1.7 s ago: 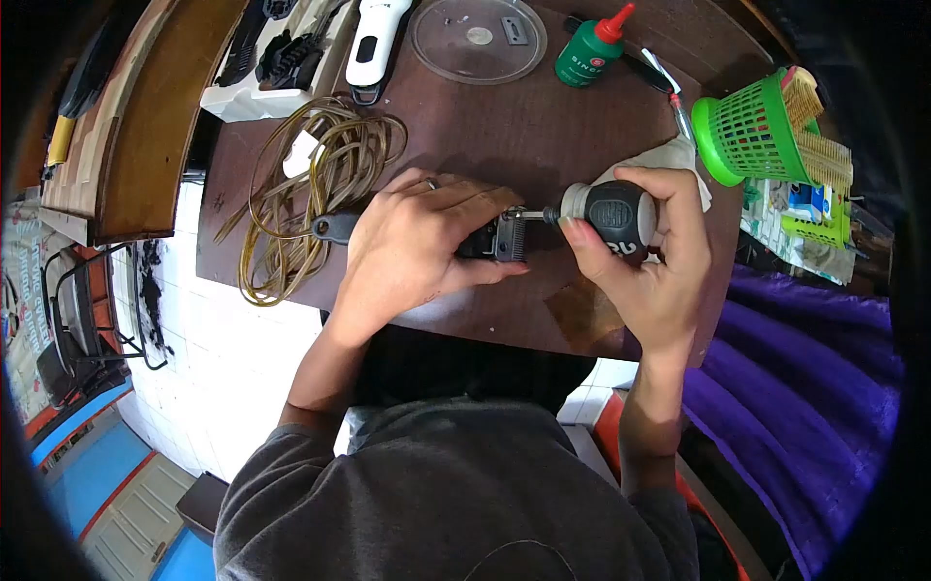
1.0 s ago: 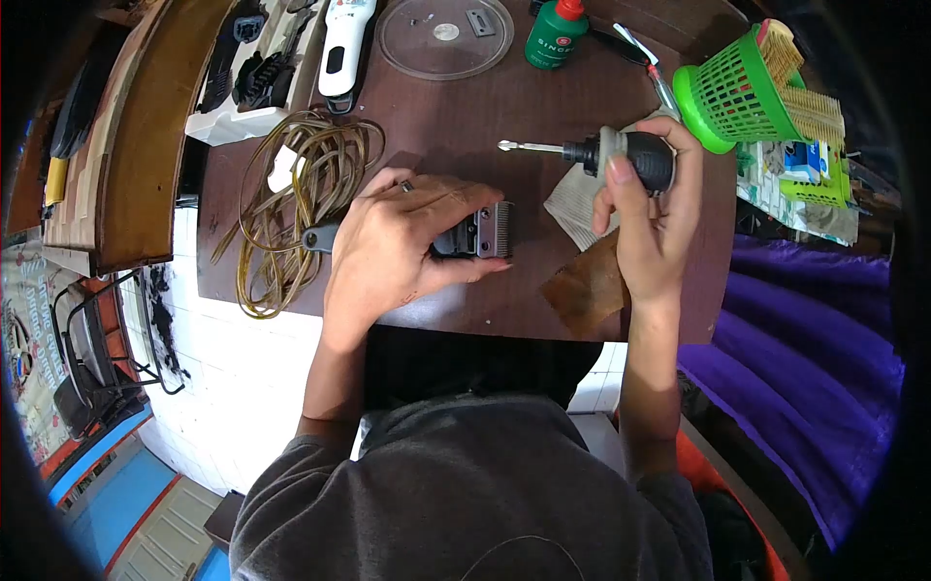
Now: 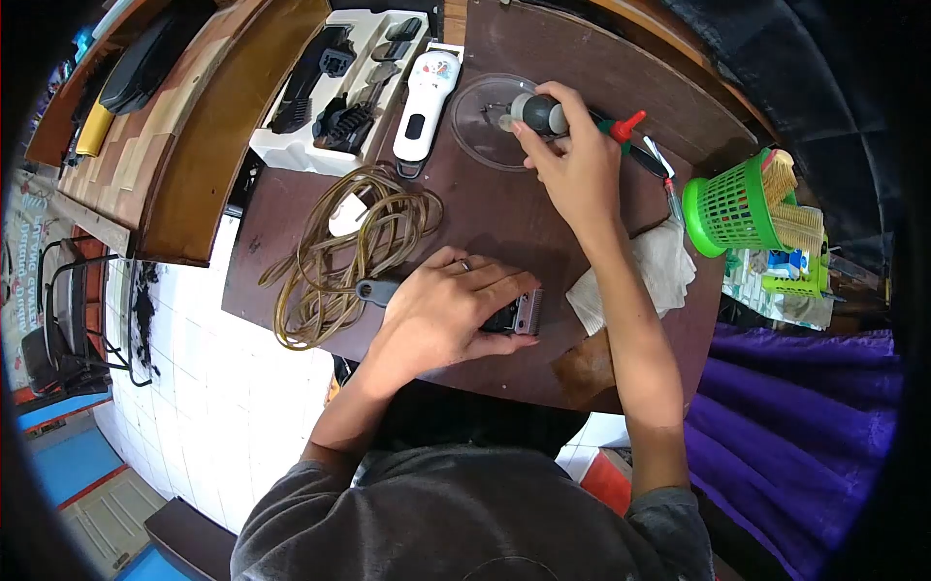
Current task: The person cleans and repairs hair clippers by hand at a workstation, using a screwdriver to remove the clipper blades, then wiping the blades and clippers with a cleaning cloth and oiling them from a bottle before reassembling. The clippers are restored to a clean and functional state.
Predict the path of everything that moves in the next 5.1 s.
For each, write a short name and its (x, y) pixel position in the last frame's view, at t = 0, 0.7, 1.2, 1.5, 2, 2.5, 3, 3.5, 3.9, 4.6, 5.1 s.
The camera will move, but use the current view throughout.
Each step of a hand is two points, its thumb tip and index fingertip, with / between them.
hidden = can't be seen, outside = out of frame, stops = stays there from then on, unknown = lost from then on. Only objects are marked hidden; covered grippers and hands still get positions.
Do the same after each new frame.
black corded hair clipper: (498, 312) (496, 312) (495, 310) (495, 310) (496, 311) (496, 310) (396, 300) (416, 297) (413, 294) (407, 292) (499, 313)
stubby black and grey screwdriver: (535, 113) (632, 315) (608, 346) (603, 343) (627, 337) (597, 343) (600, 333) (597, 339) (597, 335) (595, 346) (594, 336)
left hand: (524, 340)/(529, 283) (528, 338)/(527, 277) (523, 334)/(527, 276) (526, 334)/(527, 276) (527, 336)/(527, 276) (525, 333)/(525, 276) (542, 348)/(547, 286) (553, 356)/(564, 325) (547, 349)/(558, 323) (541, 351)/(549, 328) (515, 357)/(522, 272)
right hand: (518, 127)/(539, 95) (612, 340)/(643, 291) (587, 369)/(621, 320) (582, 363)/(615, 320) (612, 346)/(634, 315) (584, 359)/(604, 311) (607, 338)/(619, 338) (598, 367)/(620, 307) (589, 366)/(626, 302) (578, 402)/(611, 337) (595, 373)/(592, 324)

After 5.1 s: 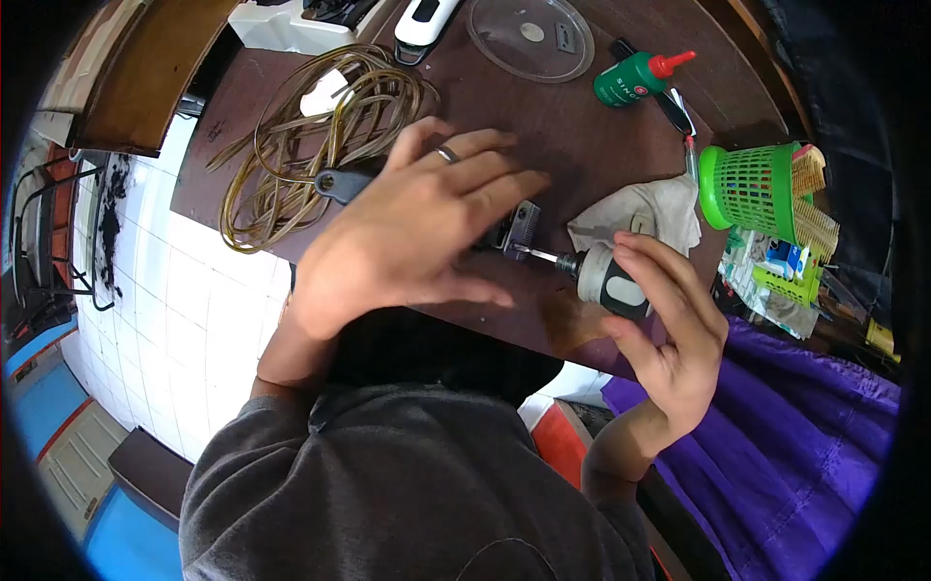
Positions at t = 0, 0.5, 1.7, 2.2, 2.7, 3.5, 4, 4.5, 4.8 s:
black corded hair clipper: (495, 228) (488, 225) (490, 216) (501, 202) (507, 205) (496, 200) (480, 216) (483, 221) (481, 209)
stubby black and grey screwdriver: (602, 276) (600, 267) (682, 212) (669, 208) stops
brown sandpaper piece: (570, 320) (570, 320) (570, 320) (570, 320) (582, 242) (560, 178) (540, 178) (538, 168) (537, 177)
left hand: (506, 285)/(531, 182) (487, 259)/(503, 184) (487, 256)/(518, 175) (501, 241)/(516, 170) (501, 240)/(528, 165) (485, 221)/(506, 154) (482, 226)/(504, 158) (487, 236)/(509, 159) (492, 241)/(507, 164)
right hand: (601, 321)/(616, 258) (551, 277)/(588, 247) (633, 206)/(658, 177) (687, 234)/(700, 225) (628, 249)/(648, 242) (491, 253)/(550, 187) (480, 256)/(529, 186) (500, 238)/(541, 174) (496, 259)/(535, 195)

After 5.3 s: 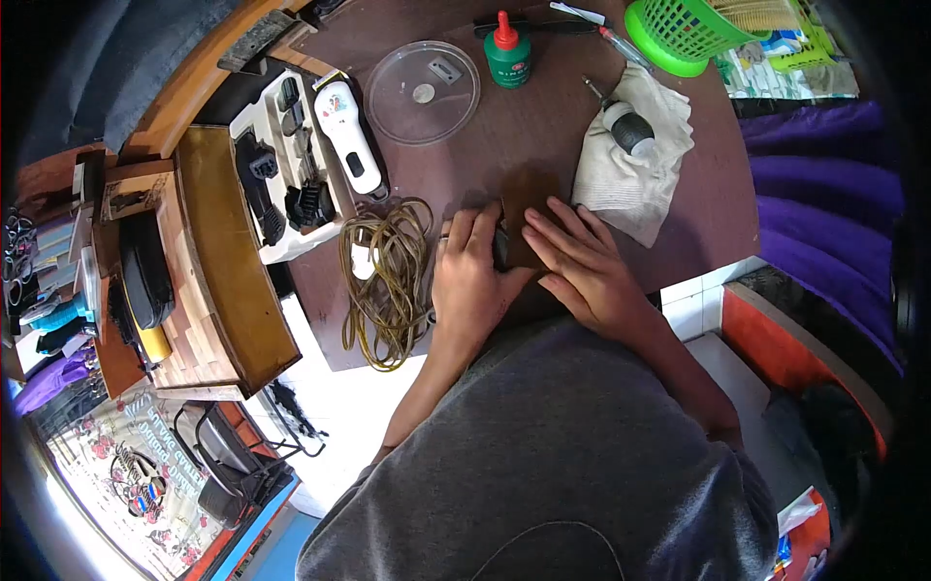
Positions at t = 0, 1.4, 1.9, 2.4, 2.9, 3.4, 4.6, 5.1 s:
black corded hair clipper: (500, 247) (503, 234) (497, 235) (501, 235) (502, 240) (500, 249) (501, 233) (483, 222)
brown sandpaper piece: (527, 196) (533, 193) (523, 194) (523, 196) (514, 183) (501, 175) (508, 167) (483, 159)
left hand: (524, 264)/(492, 209) (519, 254)/(490, 200) (518, 250)/(485, 198) (526, 245)/(487, 195) (528, 247)/(491, 198) (518, 247)/(484, 195) (510, 240)/(482, 191) (507, 238)/(465, 188)
right hand: (540, 282)/(527, 232) (550, 269)/(540, 228) (540, 260)/(530, 214) (537, 251)/(532, 200) (527, 250)/(523, 193) (514, 258)/(512, 199) (493, 259)/(508, 183) (470, 248)/(488, 174)

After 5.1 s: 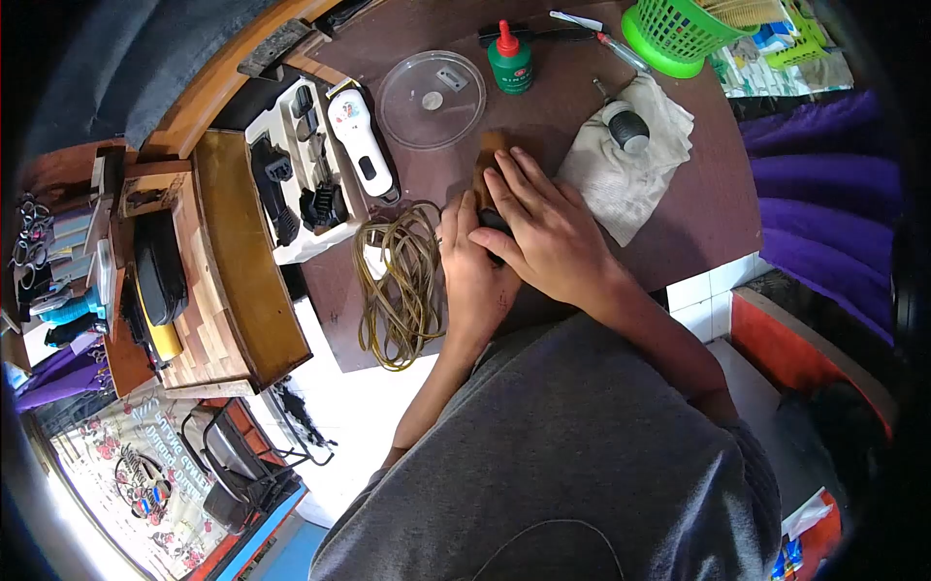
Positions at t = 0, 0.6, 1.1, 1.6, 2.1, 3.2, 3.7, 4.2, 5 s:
black corded hair clipper: (490, 222) (486, 256) (474, 240) (476, 232) hidden hidden hidden hidden hidden
brown sandpaper piece: (489, 160) (481, 170) (475, 167) (477, 170) (464, 177) (475, 148) (472, 172) (478, 167) (473, 163)
left hand: (514, 238)/(472, 189) (511, 241)/(458, 192) (507, 239)/(467, 197) (518, 244)/(473, 195) (520, 245)/(484, 202) (510, 231)/(441, 205) (512, 233)/(438, 187) (519, 236)/(444, 186) (521, 236)/(449, 188)
right hand: (477, 246)/(494, 175) (468, 242)/(492, 183) (445, 264)/(475, 194) (451, 253)/(478, 188) (445, 237)/(478, 176) (443, 239)/(459, 178) (442, 240)/(467, 175) (432, 239)/(465, 172) (423, 236)/(461, 175)

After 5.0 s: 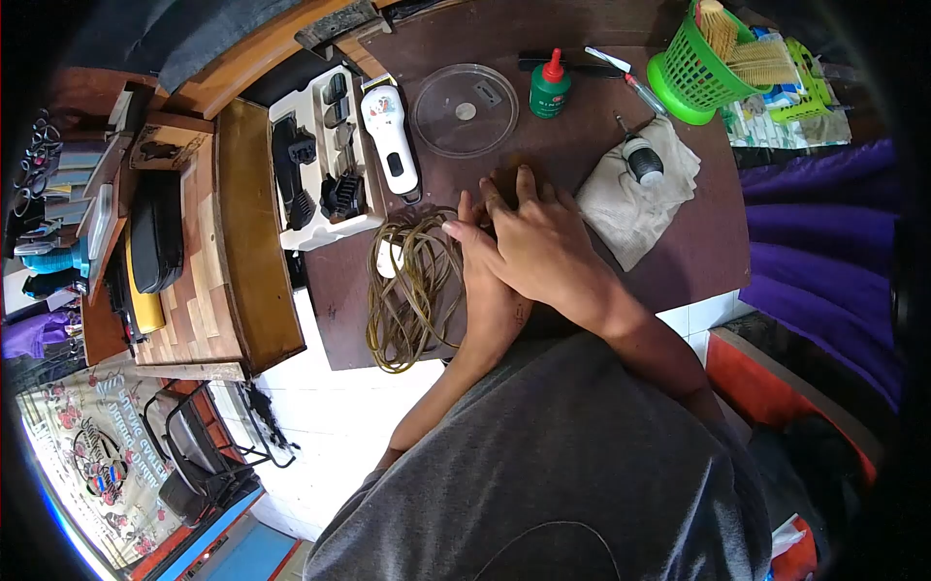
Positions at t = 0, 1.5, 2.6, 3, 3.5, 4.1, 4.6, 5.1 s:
black corded hair clipper: hidden (507, 256) (497, 228) (513, 236) (517, 241) (531, 229) (537, 235) (524, 261)
brown sandpaper piece: (506, 174) (518, 163) (538, 168) (525, 171) (521, 170) (546, 182) (574, 200) (527, 229)
left hand: (540, 250)/(479, 195) (537, 251)/(465, 197) (539, 247)/(452, 197) (534, 247)/(491, 201) (534, 250)/(499, 209) (548, 247)/(503, 202) (558, 258)/(513, 223) (538, 279)/(503, 230)
right hand: (452, 236)/(490, 185) (470, 208)/(510, 196) (493, 237)/(521, 179) (503, 261)/(523, 198) (519, 252)/(519, 190) (557, 241)/(552, 195) (598, 222)/(592, 179) (551, 266)/(553, 197)

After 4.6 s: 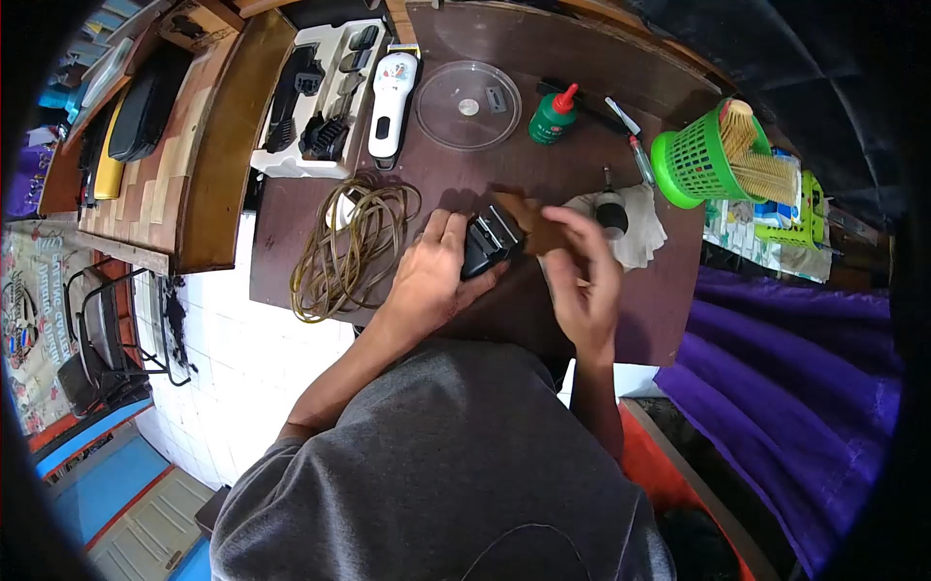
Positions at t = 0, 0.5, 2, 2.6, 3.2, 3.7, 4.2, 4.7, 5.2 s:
black corded hair clipper: (484, 243) (464, 262) stops
brown sandpaper piece: (529, 221) (477, 232) (476, 217) (491, 227) (481, 207) (472, 201) (481, 222) (483, 215) (487, 207)
left hand: (496, 271)/(467, 223) (471, 284)/(456, 226) (470, 286)/(458, 226) (472, 285)/(461, 222) (465, 270)/(459, 221) (470, 274)/(459, 217) (474, 279)/(463, 217) stops
right hand: (543, 249)/(554, 209) (485, 273)/(513, 213) (485, 262)/(484, 217) (485, 289)/(495, 238) (454, 264)/(492, 210) (462, 245)/(485, 201) (486, 257)/(495, 219) (493, 260)/(491, 215) (488, 256)/(495, 211)

